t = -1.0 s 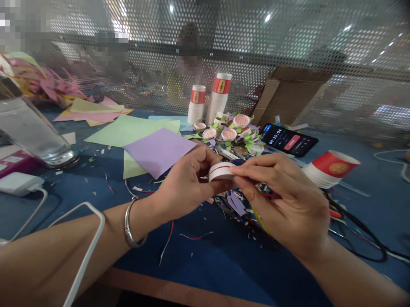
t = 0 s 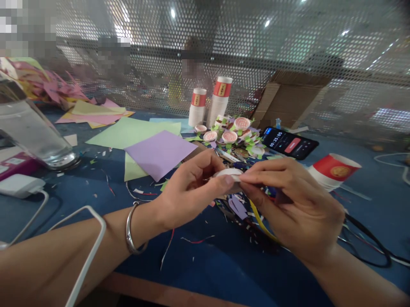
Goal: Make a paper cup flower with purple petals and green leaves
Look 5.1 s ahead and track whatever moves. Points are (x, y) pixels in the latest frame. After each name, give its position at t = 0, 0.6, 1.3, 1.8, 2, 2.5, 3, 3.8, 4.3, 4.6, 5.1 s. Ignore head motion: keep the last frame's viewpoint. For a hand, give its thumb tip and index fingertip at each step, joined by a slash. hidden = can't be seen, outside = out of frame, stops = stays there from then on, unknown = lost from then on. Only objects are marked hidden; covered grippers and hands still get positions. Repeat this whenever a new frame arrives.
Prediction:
white paper cup base with purple petals: (229, 178) (226, 171) (222, 169) (220, 174) (221, 166) (220, 158) (221, 164) (224, 173) (224, 184) (223, 186) (221, 188)
left hand: (239, 179)/(223, 183) (242, 181)/(220, 165) (229, 170)/(224, 159) (227, 174)/(219, 164) (229, 172)/(217, 153) (224, 162)/(208, 143) (227, 163)/(224, 157) (234, 175)/(228, 167) (231, 162)/(222, 171) (225, 165)/(222, 175) (223, 165)/(216, 170)
right hand: (245, 183)/(241, 183) (248, 172)/(249, 172) (245, 172)/(247, 183) (240, 174)/(242, 186) (242, 173)/(243, 186) (234, 177)/(236, 193) (231, 180)/(231, 195) (242, 171)/(237, 172) (230, 179)/(229, 175) (227, 179)/(227, 176) (225, 183)/(226, 178)

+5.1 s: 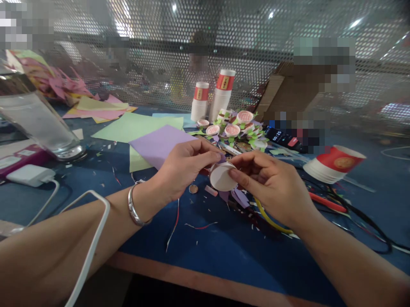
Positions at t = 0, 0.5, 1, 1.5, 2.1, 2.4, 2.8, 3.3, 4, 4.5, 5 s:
white paper cup base with purple petals: (224, 177) (223, 178) (223, 176) (225, 174) (228, 169) (229, 167) (228, 170) (227, 164) (225, 154) (221, 154) (219, 151)
left hand: (226, 154)/(218, 158) (225, 156)/(217, 162) (225, 155)/(217, 161) (239, 170)/(227, 169) (232, 175)/(222, 163) (233, 177)/(222, 162) (234, 178)/(226, 165) (234, 158)/(223, 162) (233, 154)/(216, 157) (224, 154)/(213, 155) (220, 151)/(209, 151)
right hand: (227, 171)/(229, 167) (226, 171)/(227, 168) (227, 170)/(227, 167) (229, 169)/(231, 165) (231, 167)/(234, 159) (233, 163)/(235, 159) (232, 165)/(233, 163) (237, 158)/(234, 166) (226, 170)/(232, 179) (227, 169)/(225, 174) (228, 169)/(230, 177)

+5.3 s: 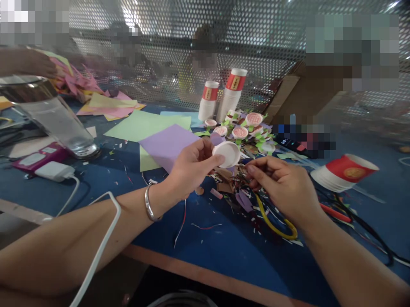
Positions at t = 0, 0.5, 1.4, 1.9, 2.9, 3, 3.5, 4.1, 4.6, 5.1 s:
white paper cup base with purple petals: (226, 155) (223, 114) (222, 210) (218, 207) (220, 219) (222, 213) (229, 196) (232, 196) (230, 191) (233, 194)
left hand: (227, 156)/(215, 157) (218, 113)/(220, 111) (225, 202)/(218, 203) (216, 180)/(203, 193) (213, 204)/(209, 208) (213, 199)/(208, 204) (226, 178)/(218, 179) (236, 216)/(232, 180) (234, 207)/(230, 179) (237, 210)/(229, 183)
right hand: (246, 168)/(244, 171) (242, 170)/(242, 172) (246, 173)/(245, 179) (247, 174)/(247, 180) (238, 184)/(238, 191) (237, 184)/(237, 191) (230, 186)/(227, 188) (234, 184)/(227, 185) (233, 180)/(229, 180) (240, 181)/(234, 184)

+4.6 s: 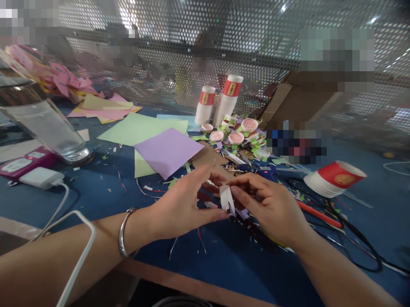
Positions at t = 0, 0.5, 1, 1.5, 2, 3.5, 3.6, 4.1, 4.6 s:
white paper cup base with purple petals: (227, 199) (230, 202) (231, 206) (227, 193) (226, 204) (223, 227) stops
purple paper sheet: (169, 151) (169, 151) (169, 151) (169, 151) (169, 151) (156, 139) (157, 136) (138, 143) (138, 143)
bright green paper strip: hidden hidden hidden hidden hidden (177, 139) (177, 139) (191, 128) (206, 116)
left hand: (231, 217)/(227, 187) (234, 221)/(226, 192) (234, 225)/(227, 191) (229, 210)/(226, 182) (213, 211)/(222, 182) (158, 144)/(170, 138) (154, 140)/(168, 136) (178, 147)/(182, 146) (187, 130)/(195, 128)
right hand: (230, 188)/(226, 187) (237, 189)/(231, 192) (236, 192)/(229, 197) (237, 183)/(235, 184) (228, 196)/(233, 202) (242, 184)/(242, 188) (241, 184)/(242, 189) (240, 186)/(241, 191) (251, 175)/(249, 179)

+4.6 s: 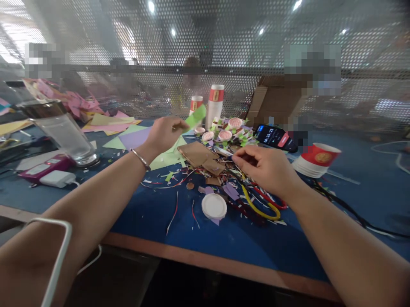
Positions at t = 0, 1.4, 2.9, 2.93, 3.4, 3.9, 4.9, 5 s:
bright green paper strip: (194, 118) (206, 240) (208, 233) (208, 233) (208, 231) (209, 227) (205, 227) (205, 226)
left hand: (179, 130)/(186, 128) (158, 241)/(175, 239) (170, 232)/(172, 237) (170, 232)/(172, 238) (176, 231)/(180, 236) (182, 220)/(175, 226) (174, 212)/(156, 213) (171, 212)/(155, 213)
right hand: (234, 159)/(234, 163) (266, 264)/(248, 252) (247, 252)/(240, 248) (246, 252)/(239, 248) (241, 244)/(238, 248) (241, 234)/(242, 244) stops

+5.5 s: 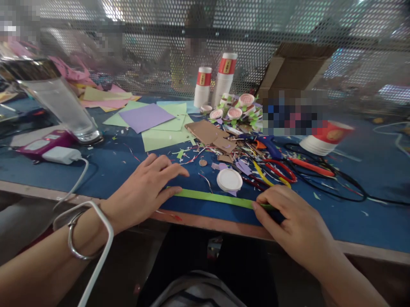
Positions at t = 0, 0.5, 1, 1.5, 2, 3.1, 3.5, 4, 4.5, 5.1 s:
bright green paper strip: (219, 199) (222, 199) (221, 199) (221, 199) (222, 199) (218, 198) (217, 198) (223, 195) (235, 184) (229, 171)
left hand: (180, 184)/(185, 178) (188, 207)/(201, 203) (225, 238)/(232, 200) (215, 219)/(234, 201) (210, 214)/(234, 201) (169, 215)/(189, 190) (161, 214)/(167, 189) (189, 188)/(200, 180) (203, 176)/(197, 186) (197, 148)/(188, 151)
right hand: (256, 202)/(258, 210) (263, 201)/(268, 210) (262, 200)/(267, 211) (262, 200)/(269, 213) (263, 214)/(256, 206) (258, 227)/(250, 206) (259, 229)/(253, 208) (263, 215)/(257, 203) (279, 194)/(273, 197) (273, 201)/(272, 220)

